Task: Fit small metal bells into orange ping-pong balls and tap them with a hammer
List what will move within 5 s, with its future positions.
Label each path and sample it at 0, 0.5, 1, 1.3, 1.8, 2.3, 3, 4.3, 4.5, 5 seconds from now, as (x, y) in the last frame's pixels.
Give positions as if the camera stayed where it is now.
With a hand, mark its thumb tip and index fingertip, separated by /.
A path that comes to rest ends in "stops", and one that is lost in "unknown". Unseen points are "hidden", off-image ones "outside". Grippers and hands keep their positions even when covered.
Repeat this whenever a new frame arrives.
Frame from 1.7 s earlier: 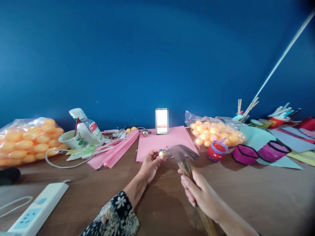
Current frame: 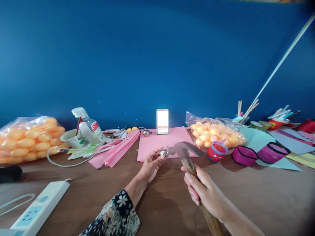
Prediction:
left hand: (164, 157)/(163, 148) (165, 157)/(163, 147) (166, 159)/(165, 149) (168, 161)/(166, 149) (169, 164)/(167, 152) (165, 158)/(164, 147) (166, 159)/(166, 149) (162, 154)/(165, 151) stops

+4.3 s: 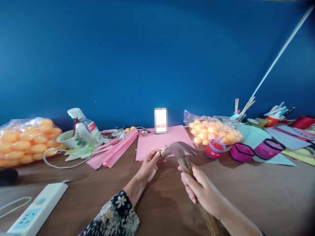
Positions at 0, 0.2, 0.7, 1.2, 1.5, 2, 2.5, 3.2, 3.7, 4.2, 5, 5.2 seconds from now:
claw hammer with wooden handle: (190, 174) (190, 174) (189, 175) (190, 175) (190, 174) (190, 174) (187, 176) (188, 172) (197, 175) (253, 192) (264, 188) (262, 184)
right hand: (184, 172)/(180, 171) (184, 172)/(181, 170) (183, 173)/(180, 172) (184, 173)/(180, 172) (184, 173)/(180, 172) (184, 172)/(181, 171) (182, 173)/(179, 172) (182, 171)/(178, 169) (188, 171)/(184, 172) (247, 194)/(243, 188) (255, 186)/(244, 177) (256, 185)/(246, 177)

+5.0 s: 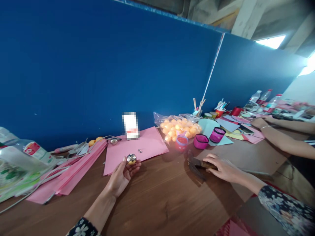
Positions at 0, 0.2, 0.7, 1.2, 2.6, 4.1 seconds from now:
claw hammer with wooden handle: (213, 167) (211, 164) (203, 163) stops
left hand: (128, 158)/(135, 158) (128, 159)/(135, 159) (129, 161)/(133, 159) (133, 161)/(128, 153) (127, 160)/(126, 154) (126, 160)/(126, 154)
right hand: (209, 167)/(202, 162) (210, 166)/(204, 162) (147, 167)/(141, 153) (134, 150)/(129, 148) (132, 155)/(131, 151) (133, 155)/(131, 152)

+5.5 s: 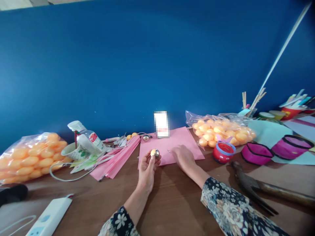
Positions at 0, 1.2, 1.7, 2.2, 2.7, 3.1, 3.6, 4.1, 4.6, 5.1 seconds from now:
metal bell with orange ball: (155, 153) (159, 157) (158, 157) (158, 157) (159, 158) stops
left hand: (154, 156)/(152, 151) (156, 158)/(155, 150) (157, 158)/(155, 151) (156, 158)/(155, 151) (158, 158)/(157, 152) (157, 158)/(157, 152) (157, 157)/(157, 150) (158, 157)/(157, 150) stops
right hand: (173, 151)/(172, 154) (166, 154)/(166, 158) (167, 156)/(164, 156) (169, 154)/(166, 154) (167, 156)/(164, 154) (166, 157)/(164, 156) (167, 156)/(164, 156) (166, 156)/(164, 157) (167, 155)/(165, 153) (168, 157)/(166, 157)

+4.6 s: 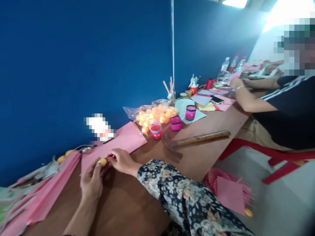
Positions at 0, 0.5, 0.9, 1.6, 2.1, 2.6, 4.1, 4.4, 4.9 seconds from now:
right hand: (109, 158)/(106, 157) (109, 160)/(108, 160) (107, 161)/(107, 162) (105, 160)/(106, 160) (103, 161)/(105, 163) (102, 162)/(105, 165) stops

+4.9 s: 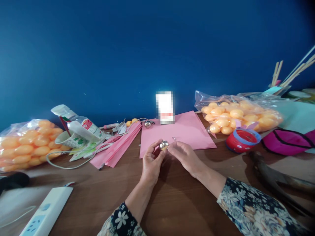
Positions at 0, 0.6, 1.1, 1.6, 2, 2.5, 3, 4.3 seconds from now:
right hand: (170, 147)/(168, 151) (170, 148)/(169, 150) (170, 148)/(168, 150) (170, 147)/(168, 149) (170, 147)/(168, 149) (169, 146)/(170, 146) (168, 149)/(168, 147) (172, 153)/(166, 140)

